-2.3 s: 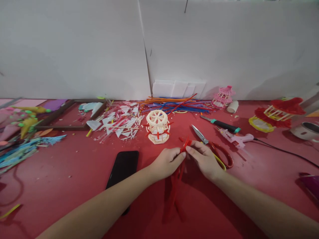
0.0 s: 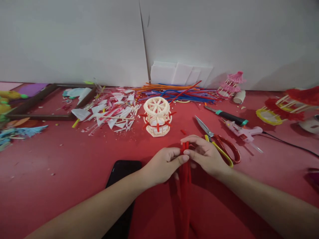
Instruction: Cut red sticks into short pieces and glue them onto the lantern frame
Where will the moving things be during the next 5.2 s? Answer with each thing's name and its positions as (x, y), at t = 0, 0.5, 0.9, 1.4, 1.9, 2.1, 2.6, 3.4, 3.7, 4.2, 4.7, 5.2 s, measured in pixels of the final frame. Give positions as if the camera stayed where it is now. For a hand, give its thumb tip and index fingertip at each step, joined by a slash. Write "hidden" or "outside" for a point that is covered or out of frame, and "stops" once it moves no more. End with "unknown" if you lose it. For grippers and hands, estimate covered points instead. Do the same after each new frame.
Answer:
bundle of long red sticks: (185, 190) (183, 191) (184, 191) (184, 193) (184, 195) (182, 196) (168, 202) (150, 200) (150, 200) (155, 195) stops
left hand: (190, 155)/(192, 164) (189, 159)/(189, 168) (188, 159)/(189, 167) (189, 159)/(190, 170) (190, 154)/(190, 167) (189, 153)/(189, 168) (194, 161)/(195, 181) (185, 149)/(186, 161) (187, 151)/(188, 161) (186, 153)/(188, 165) (186, 153)/(186, 165) (186, 155)/(184, 168)
right hand: (184, 151)/(181, 142) (185, 152)/(182, 145) (185, 153)/(183, 147) (183, 154)/(177, 147) (185, 155)/(179, 148) (184, 154)/(180, 150) (186, 162)/(182, 160) (187, 151)/(186, 147) (187, 151)/(185, 148) (186, 154)/(187, 151) (186, 155)/(187, 153) (185, 155)/(185, 152)

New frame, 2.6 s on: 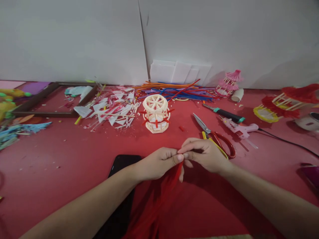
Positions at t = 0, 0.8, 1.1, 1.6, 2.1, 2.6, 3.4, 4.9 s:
bundle of long red sticks: (164, 191) (149, 190) (148, 190) (153, 186) (152, 187) (152, 185) (144, 194) (172, 184)
left hand: (190, 155)/(190, 173) (182, 144)/(183, 155) (184, 146)/(185, 156) (183, 148)/(185, 159) (182, 148)/(183, 159) (182, 150)/(181, 162) (183, 150)/(180, 151) (183, 146)/(179, 148)
right hand: (182, 156)/(179, 154) (184, 146)/(183, 143) (184, 146)/(182, 143) (183, 148)/(183, 145) (183, 149)/(183, 148) (182, 149)/(181, 147) (183, 144)/(183, 149) (181, 146)/(182, 143)

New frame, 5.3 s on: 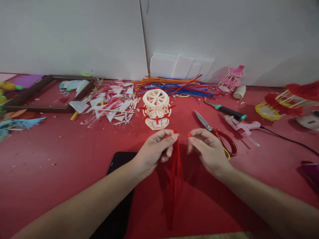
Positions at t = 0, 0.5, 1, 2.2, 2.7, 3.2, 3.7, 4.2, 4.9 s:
bundle of long red sticks: (176, 174) (190, 140) (176, 120) (185, 116) (181, 119) (180, 115) (177, 119) (184, 119) (188, 118)
left hand: (180, 135)/(176, 139) (173, 132)/(173, 139) (182, 142)/(177, 137) (186, 147)/(179, 145) (186, 145)/(178, 143) (187, 154)/(178, 147) (186, 150)/(179, 144) (188, 154)/(181, 145) (183, 158)/(182, 156)
right hand: (189, 138)/(190, 137) (207, 137)/(208, 134) (199, 149)/(197, 146) (184, 147)/(184, 144) (181, 152)/(180, 143) (180, 155)/(178, 148) (180, 156)/(180, 146) (180, 155)/(181, 145) (182, 147)/(184, 150)

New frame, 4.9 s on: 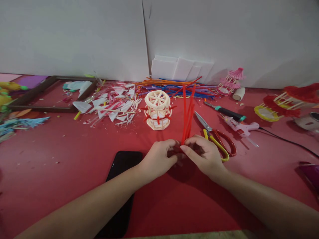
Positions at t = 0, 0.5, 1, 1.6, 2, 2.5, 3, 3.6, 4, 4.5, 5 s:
bundle of long red sticks: (188, 118) (193, 120) (193, 118) (179, 120) (177, 124) (176, 125) (176, 118) (178, 120) (183, 121) (179, 115) (177, 117)
left hand: (183, 157)/(182, 155) (184, 157)/(187, 150) (181, 156)/(186, 151) (188, 149)/(182, 141) (188, 150)/(181, 141) (187, 152)/(185, 142) (187, 151)/(184, 139) (187, 159)/(177, 138) (187, 155)/(177, 137) (188, 150)/(179, 134) (189, 157)/(183, 137)
right hand: (182, 147)/(184, 150) (185, 145)/(188, 150) (184, 146)/(187, 150) (182, 160)/(181, 143) (181, 157)/(179, 146) (182, 154)/(177, 145) (181, 154)/(178, 146) (180, 158)/(174, 149) (181, 154)/(174, 147) (182, 150)/(179, 143) (184, 154)/(179, 150)

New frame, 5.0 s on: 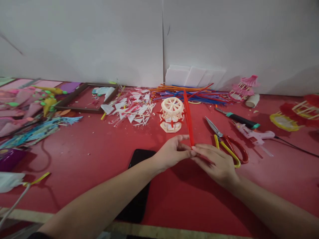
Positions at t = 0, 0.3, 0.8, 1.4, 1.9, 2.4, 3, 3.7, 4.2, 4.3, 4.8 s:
bundle of long red sticks: (189, 121) (190, 122) (189, 126) (188, 129) (189, 126) (187, 125) (188, 124) (189, 129) (194, 132) (201, 128) (214, 136)
left hand: (201, 158)/(194, 139) (202, 155)/(195, 142) (202, 153)/(194, 143) (200, 152)/(196, 143) (191, 154)/(197, 145) (194, 149)/(190, 144) (199, 148)/(189, 144) (200, 155)/(192, 150) (203, 158)/(194, 156) (204, 160)/(194, 156) (203, 164)/(191, 153)
right hand: (195, 155)/(191, 150) (195, 154)/(191, 149) (193, 156)/(193, 145) (194, 155)/(192, 147) (195, 154)/(191, 150) (196, 153)/(189, 147) (195, 154)/(192, 145) (195, 156)/(193, 148) (201, 155)/(198, 146) (200, 152)/(195, 150) (198, 161)/(197, 163)

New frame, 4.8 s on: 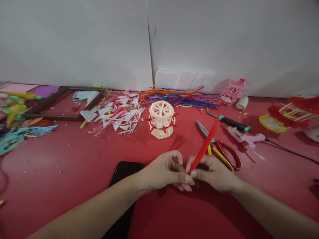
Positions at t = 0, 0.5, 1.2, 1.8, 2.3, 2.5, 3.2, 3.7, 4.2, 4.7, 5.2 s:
bundle of long red sticks: (205, 145) (204, 147) (213, 139) (187, 135) (186, 135) (185, 136) (184, 133) (183, 135) (183, 133) (185, 130) (186, 134)
left hand: (194, 180)/(182, 165) (196, 185)/(189, 171) (194, 176)/(186, 163) (194, 171)/(184, 158) (193, 169)/(183, 157) (194, 172)/(182, 158) (189, 171)/(180, 158) (188, 169)/(180, 157) (191, 165)/(179, 156) (192, 166)/(179, 156) (191, 168)/(180, 157)
right hand: (189, 176)/(188, 177) (193, 168)/(191, 174) (189, 164)/(188, 169) (189, 166)/(190, 161) (189, 172)/(184, 163) (188, 172)/(184, 165) (189, 170)/(182, 166) (187, 170)/(180, 163) (186, 164)/(184, 159) (184, 165)/(183, 162) (183, 169)/(183, 164)

